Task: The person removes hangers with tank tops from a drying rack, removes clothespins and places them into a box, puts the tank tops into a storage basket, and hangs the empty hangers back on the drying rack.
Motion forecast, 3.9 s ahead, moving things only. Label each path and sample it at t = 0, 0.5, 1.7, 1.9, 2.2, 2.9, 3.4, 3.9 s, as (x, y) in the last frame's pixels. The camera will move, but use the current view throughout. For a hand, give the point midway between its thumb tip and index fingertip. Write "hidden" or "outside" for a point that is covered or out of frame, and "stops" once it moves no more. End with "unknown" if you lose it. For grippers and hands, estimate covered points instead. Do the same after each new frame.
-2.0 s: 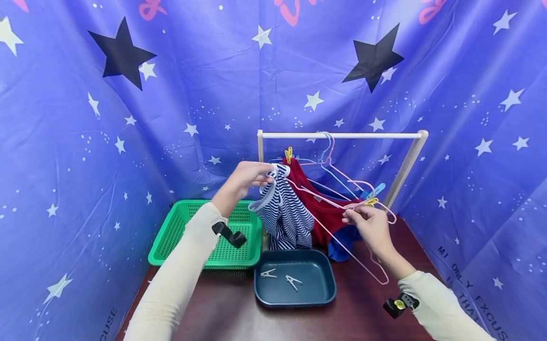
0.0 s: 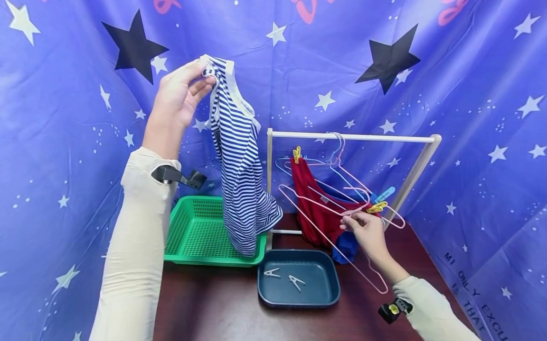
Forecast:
striped tank top: (240, 163) (229, 174) (207, 183) (210, 190) (212, 200) (221, 219) (230, 226) (223, 222)
left hand: (213, 61) (221, 84) (196, 115) (203, 128) (213, 153) (224, 192) (236, 214) (244, 226)
right hand: (352, 218) (350, 219) (344, 214) (343, 214) (342, 214) (343, 214) (341, 213) (338, 215)

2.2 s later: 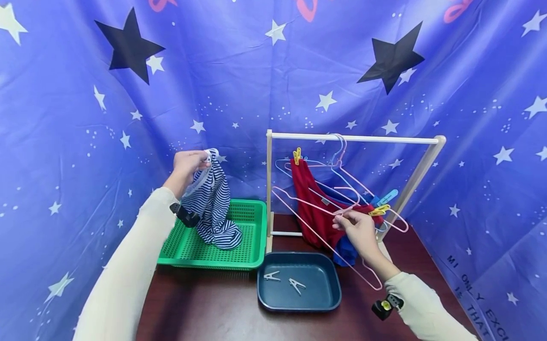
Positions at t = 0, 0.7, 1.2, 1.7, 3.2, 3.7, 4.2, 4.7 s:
pink wire hanger: (328, 224) (330, 223) (328, 222) (326, 225) (328, 227) (329, 229) (340, 218) (377, 193)
striped tank top: (210, 203) (220, 222) (229, 228) (222, 225) stops
left hand: (212, 155) (223, 194) (235, 216) (243, 228) (270, 238) stops
right hand: (343, 217) (345, 217) (343, 216) (340, 218) (342, 220) (342, 219) (356, 209) (409, 188)

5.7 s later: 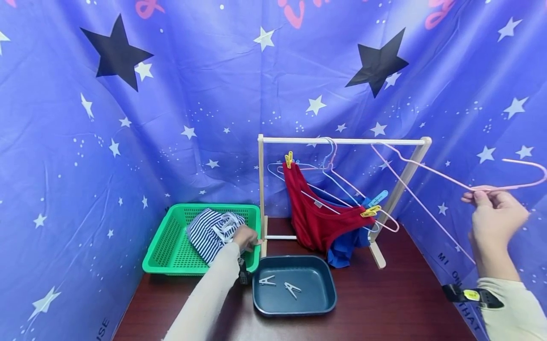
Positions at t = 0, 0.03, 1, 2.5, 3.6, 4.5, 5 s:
pink wire hanger: (449, 197) (449, 198) (404, 180) (396, 184) (390, 185) (398, 184) (398, 184)
right hand: (487, 188) (485, 189) (427, 170) (413, 171) (390, 136) (336, 174) (334, 182)

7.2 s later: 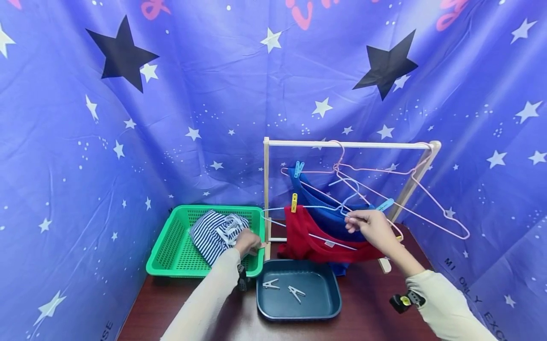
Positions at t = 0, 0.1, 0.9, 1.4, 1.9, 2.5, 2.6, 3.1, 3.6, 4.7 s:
light blue wire hanger: (336, 218) (334, 219) (330, 219) (324, 220) (321, 221) stops
red tank top: (325, 243) (323, 244) (320, 247) (316, 248) (314, 248) (313, 248) stops
yellow clothespin: (294, 203) (292, 204) (289, 206) (282, 208) (278, 211) (277, 212) (276, 212) stops
yellow clothespin: (399, 238) (397, 239) (391, 240) (387, 241) (384, 239) (383, 239) (384, 239) (383, 238) (381, 239) (379, 241)
left hand: (262, 245) (262, 245) (260, 227) (287, 207) (290, 205) (288, 203) (287, 203) (285, 204) stops
right hand: (355, 219) (353, 221) (348, 221) (342, 221) (340, 223) (339, 223) (339, 223) stops

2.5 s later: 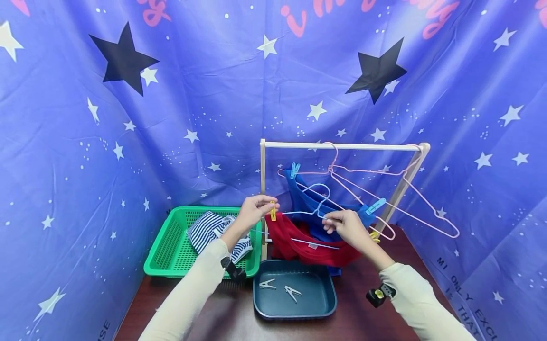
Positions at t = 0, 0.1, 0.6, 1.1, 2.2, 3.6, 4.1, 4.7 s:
light blue wire hanger: (315, 221) (315, 221) (314, 221) (314, 221) (313, 223) (309, 215) (302, 214) (298, 218)
red tank top: (309, 248) (309, 248) (308, 249) (307, 249) (306, 250) (307, 245) (306, 242) (299, 236)
yellow clothespin: (273, 212) (273, 212) (271, 214) (270, 213) (269, 214) (277, 219) (289, 234) (301, 256)
yellow clothespin: (375, 236) (375, 236) (374, 235) (373, 236) (371, 238) (371, 231) (367, 231) (365, 232)
left hand: (284, 203) (283, 203) (281, 204) (280, 203) (278, 203) (288, 206) (302, 225) (316, 253)
right hand: (333, 222) (333, 222) (332, 222) (331, 223) (330, 225) (327, 216) (318, 213) (315, 218)

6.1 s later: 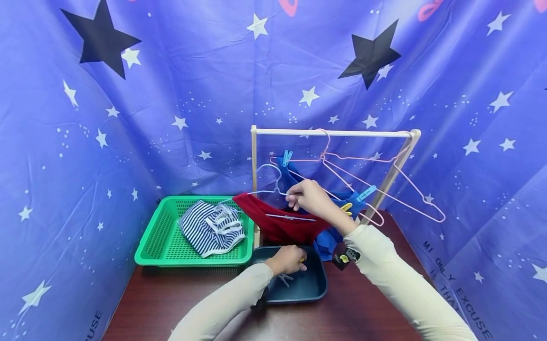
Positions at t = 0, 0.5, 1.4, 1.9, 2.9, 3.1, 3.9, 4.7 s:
light blue wire hanger: (278, 201) (276, 201) (272, 202) (272, 206) (263, 215) stops
red tank top: (285, 224) (282, 223) (279, 224) (277, 228) (263, 225) (263, 227) (264, 228) (265, 230)
yellow clothespin: (302, 260) hidden hidden hidden hidden hidden (295, 272) (295, 272)
yellow clothespin: (346, 208) (344, 207) (339, 206) (340, 217) hidden hidden hidden (311, 248)
left hand: (311, 268) (308, 270) (311, 272) (311, 275) (322, 254) (327, 253) (321, 259) (319, 256)
right hand: (294, 200) (292, 199) (288, 200) (287, 207) (273, 217) (274, 218) (275, 220) (278, 222)

